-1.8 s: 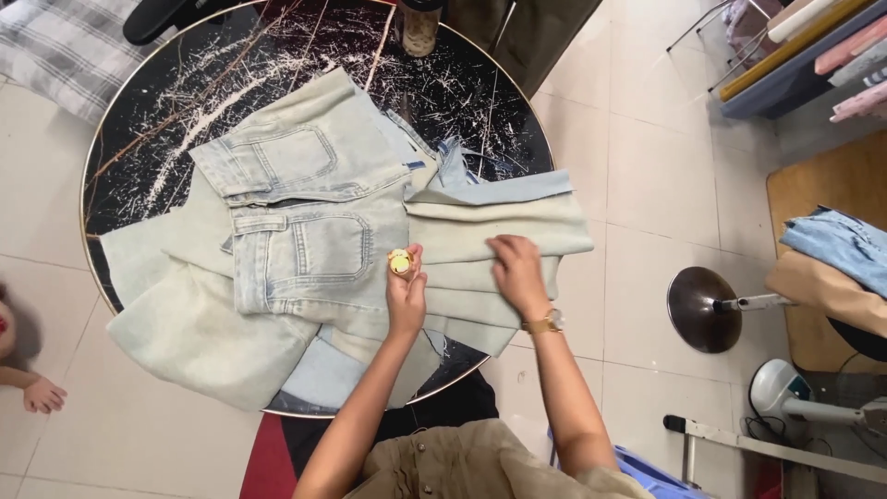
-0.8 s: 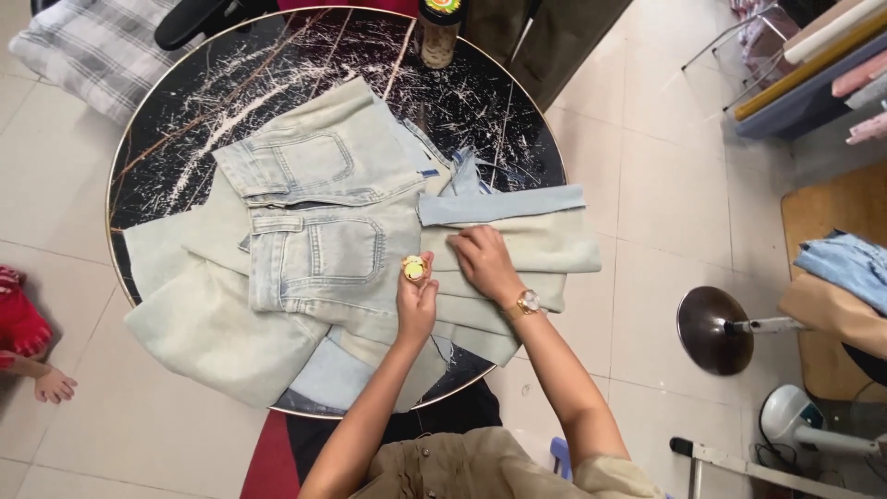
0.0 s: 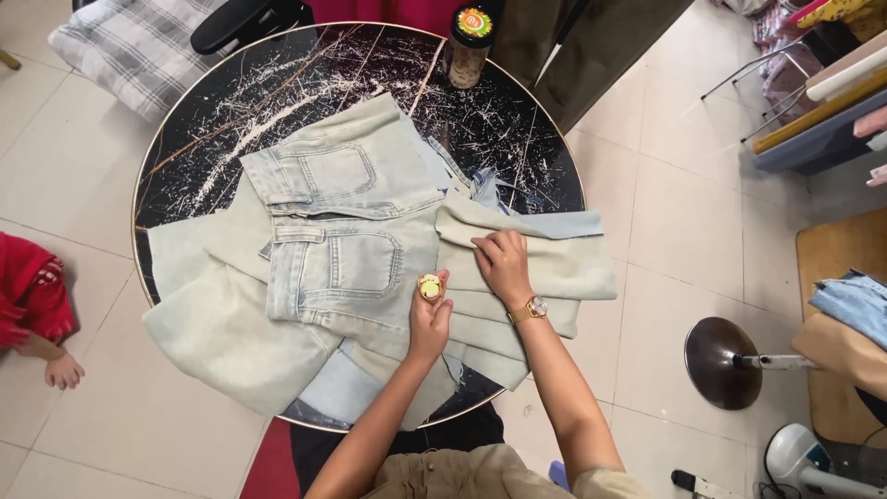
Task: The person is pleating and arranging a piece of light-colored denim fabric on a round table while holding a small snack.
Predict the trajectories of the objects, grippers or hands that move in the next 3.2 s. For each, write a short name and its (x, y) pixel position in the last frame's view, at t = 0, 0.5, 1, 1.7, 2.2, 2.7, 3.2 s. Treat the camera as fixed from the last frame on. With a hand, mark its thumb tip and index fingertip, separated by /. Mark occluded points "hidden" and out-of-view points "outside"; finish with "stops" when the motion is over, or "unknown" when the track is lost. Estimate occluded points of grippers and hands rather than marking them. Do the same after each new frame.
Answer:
small yellow-topped snack cone: (430, 287) (435, 287) (450, 264) (445, 259) (441, 259) (433, 256) (377, 298)
pleated light denim panel: (517, 274) (522, 272) (523, 274) (519, 259) (520, 257) (519, 271) (519, 293)
left hand: (450, 302)/(440, 275) (454, 301)/(446, 272) (466, 281)/(458, 252) (464, 277)/(455, 250) (461, 277)/(450, 250) (455, 277)/(447, 252) (400, 316)/(398, 312)
right hand: (476, 248)/(472, 243) (475, 261)/(470, 258) (519, 236)/(522, 225) (623, 231)/(618, 242) (597, 233)/(612, 221) (570, 256)/(582, 237) (680, 362)/(677, 345)

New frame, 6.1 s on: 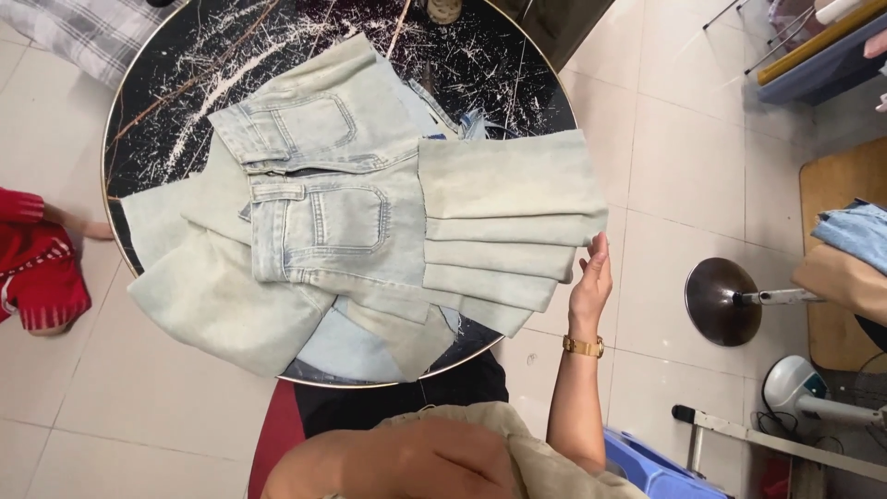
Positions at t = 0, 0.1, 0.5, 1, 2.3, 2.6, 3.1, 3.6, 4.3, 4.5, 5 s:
small yellow-topped snack cone: hidden hidden (480, 495) (473, 479) (432, 221) (439, 225) stops
pleated light denim panel: (506, 225) (506, 225) (506, 225) (506, 225) (502, 206) (503, 203) (503, 208) stops
right hand: (604, 256)/(604, 234) (606, 255)/(605, 235) (606, 254)/(606, 233) (601, 250)/(603, 230) (434, 154)/(432, 141) (453, 176)/(455, 170) (431, 152)/(436, 135) (418, 163)/(409, 149) (380, 113)/(381, 109) (381, 102)/(381, 95) (399, 131)/(395, 111)

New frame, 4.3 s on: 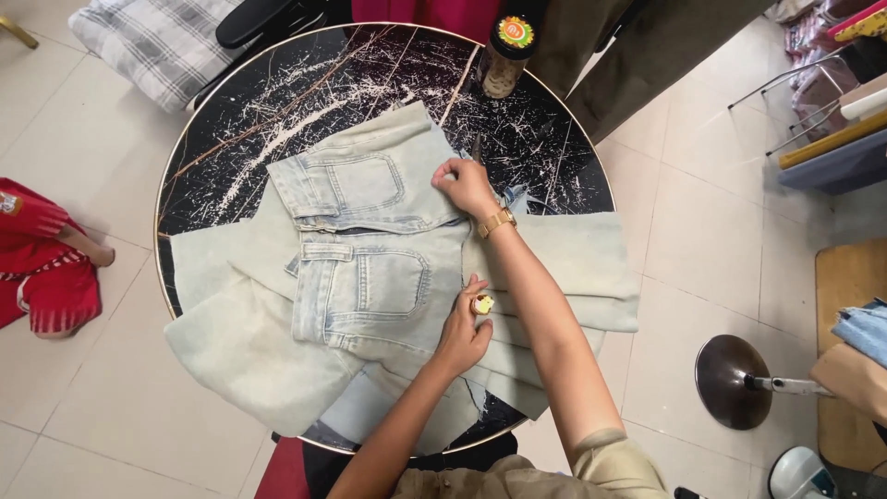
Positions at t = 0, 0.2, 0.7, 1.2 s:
right hand: (432, 182)/(433, 177) (434, 172)/(435, 166) (449, 202)/(447, 182) (466, 214)/(470, 199)

